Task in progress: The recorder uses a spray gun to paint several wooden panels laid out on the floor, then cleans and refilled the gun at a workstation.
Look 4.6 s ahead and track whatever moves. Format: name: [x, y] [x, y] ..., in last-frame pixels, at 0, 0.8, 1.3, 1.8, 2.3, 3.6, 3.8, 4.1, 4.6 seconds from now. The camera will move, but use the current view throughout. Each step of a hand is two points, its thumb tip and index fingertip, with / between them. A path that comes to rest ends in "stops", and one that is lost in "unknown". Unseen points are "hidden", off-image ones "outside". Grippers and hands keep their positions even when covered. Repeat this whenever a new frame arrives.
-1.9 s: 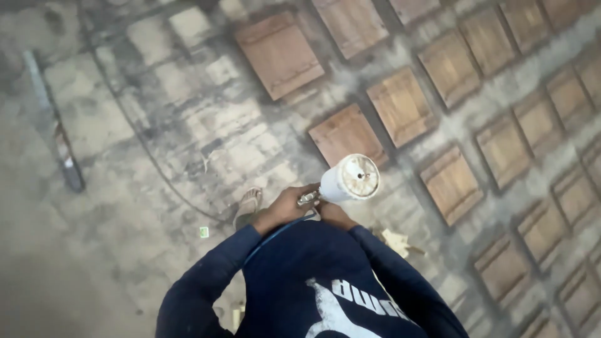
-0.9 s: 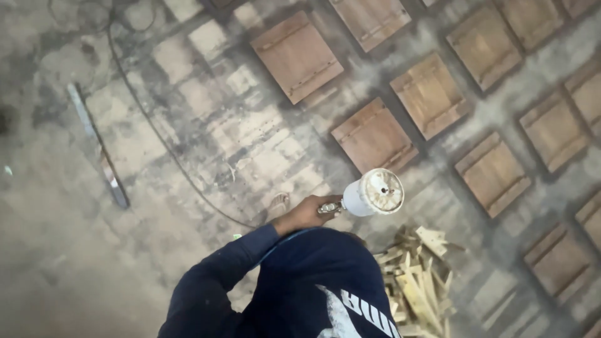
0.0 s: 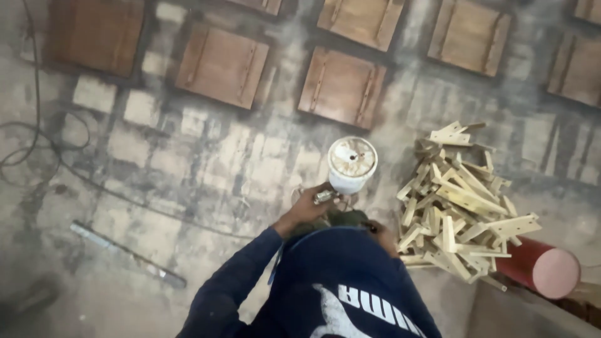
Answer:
spray gun with white cup: [340, 185] [311, 160] [328, 137] [299, 88] [240, 61] [254, 181] [237, 215] [225, 276] outside
round white cup lid: [353, 157] [310, 131] [333, 109] [313, 62] [247, 33] [239, 159] [216, 197] [198, 277] outside
long blue air hose: [160, 213] [163, 207] [168, 204] [121, 171] [105, 172] [165, 201] [161, 212] [158, 217] [164, 243]
left hand: [334, 202]/[337, 188] [323, 172]/[319, 163] [328, 152]/[326, 139] [297, 101]/[295, 90] [241, 75]/[240, 67] [264, 188]/[254, 180] [252, 217]/[246, 213] [244, 277]/[235, 271] outside/[194, 327]
right hand: [364, 230]/[363, 220] [359, 188]/[353, 182] [359, 174]/[356, 172] [336, 150]/[335, 149] [324, 126]/[327, 125] [332, 169]/[333, 165] [331, 173]/[331, 171] [321, 186]/[323, 184] [318, 200]/[316, 198]

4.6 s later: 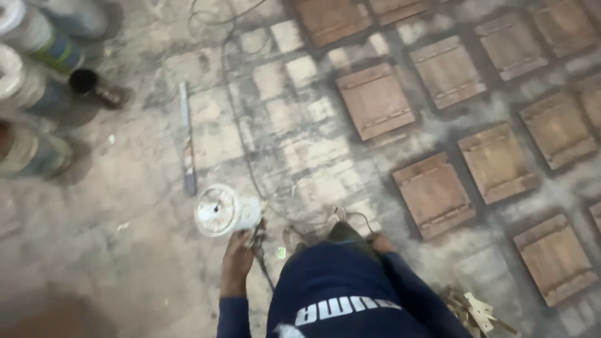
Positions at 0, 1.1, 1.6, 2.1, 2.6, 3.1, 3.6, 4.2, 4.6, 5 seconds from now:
spray gun with white cup: [246, 219] [240, 191] [209, 143] [96, 56] outside outside outside outside outside [103, 40]
round white cup lid: [216, 209] [225, 179] [196, 129] [120, 61] outside outside outside outside outside outside
long blue air hose: [244, 150] [211, 100] [185, 54] outside outside outside outside outside outside outside
left hand: [248, 231]/[253, 215] [249, 196]/[246, 187] [216, 152]/[213, 149] [136, 80]/[129, 76] [95, 2]/[83, 8] outside outside outside outside [110, 33]/[112, 42]
right hand: [368, 241]/[367, 239] [299, 175]/[293, 173] [208, 105]/[207, 105] [69, 7]/outside outside outside outside outside outside outside

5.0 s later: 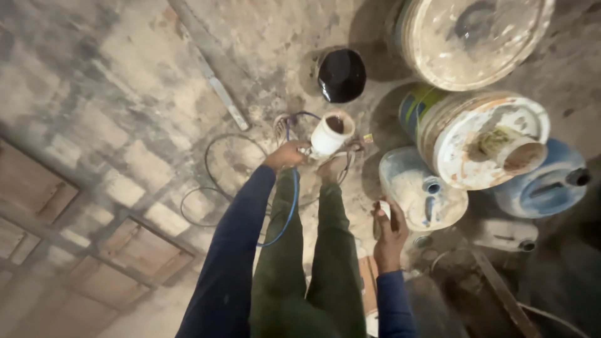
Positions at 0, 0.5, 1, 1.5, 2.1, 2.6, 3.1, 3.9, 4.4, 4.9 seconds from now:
spray gun with white cup: [321, 146] [326, 126] [340, 117] [343, 117] [346, 117] [345, 119] [345, 118] [339, 116] [329, 148] [319, 124]
round white cup lid: [384, 212] [357, 207] hidden hidden hidden hidden hidden hidden hidden hidden
long blue air hose: [284, 228] [317, 248] [310, 206] [324, 212] [331, 217] [331, 219] [330, 220] [328, 234] [287, 237] [286, 222]
left hand: [306, 160]/[310, 147] [315, 148]/[316, 153] [330, 133]/[330, 139] [337, 130]/[338, 138] [342, 132]/[340, 141] [342, 131]/[338, 139] [342, 132]/[336, 142] [329, 138]/[331, 143] [307, 165]/[311, 146] [303, 144]/[302, 139]
right hand: [378, 213]/[383, 199] [357, 206]/[357, 195] [341, 159]/[348, 145] [344, 155]/[353, 144] [340, 162]/[354, 146] [341, 161]/[356, 146] [343, 159]/[344, 153] [347, 173]/[350, 161] [354, 255]/[353, 245] [338, 275]/[338, 272]

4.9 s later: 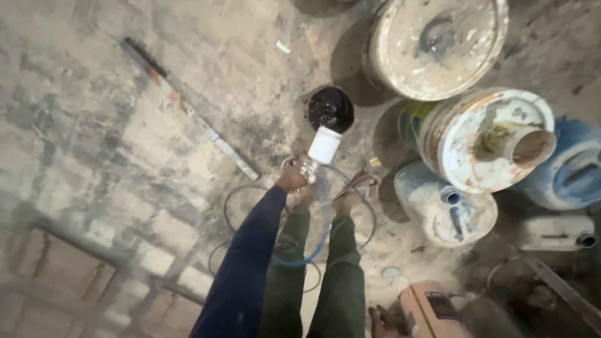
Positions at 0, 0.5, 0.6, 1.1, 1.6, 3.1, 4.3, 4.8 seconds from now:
spray gun with white cup: [319, 157] [331, 206] [330, 217] [313, 311] [365, 323] [365, 245] hidden hidden
round white cup lid: hidden [377, 205] [368, 217] outside outside hidden hidden hidden
long blue air hose: [306, 261] [274, 280] [268, 288] [140, 322] outside [380, 336] [201, 223] [201, 223]
left hand: [307, 180]/[306, 174] [303, 212]/[310, 190] [301, 228]/[312, 209] [277, 303]/[287, 295] [316, 313]/[315, 309] [360, 237]/[364, 237] [163, 287]/[155, 284] [206, 267]/[206, 267]
right hand: [375, 310]/[375, 306] [372, 202]/[387, 186] [356, 211]/[368, 193] outside/[351, 330] outside/[424, 317] outside/[377, 336] unknown

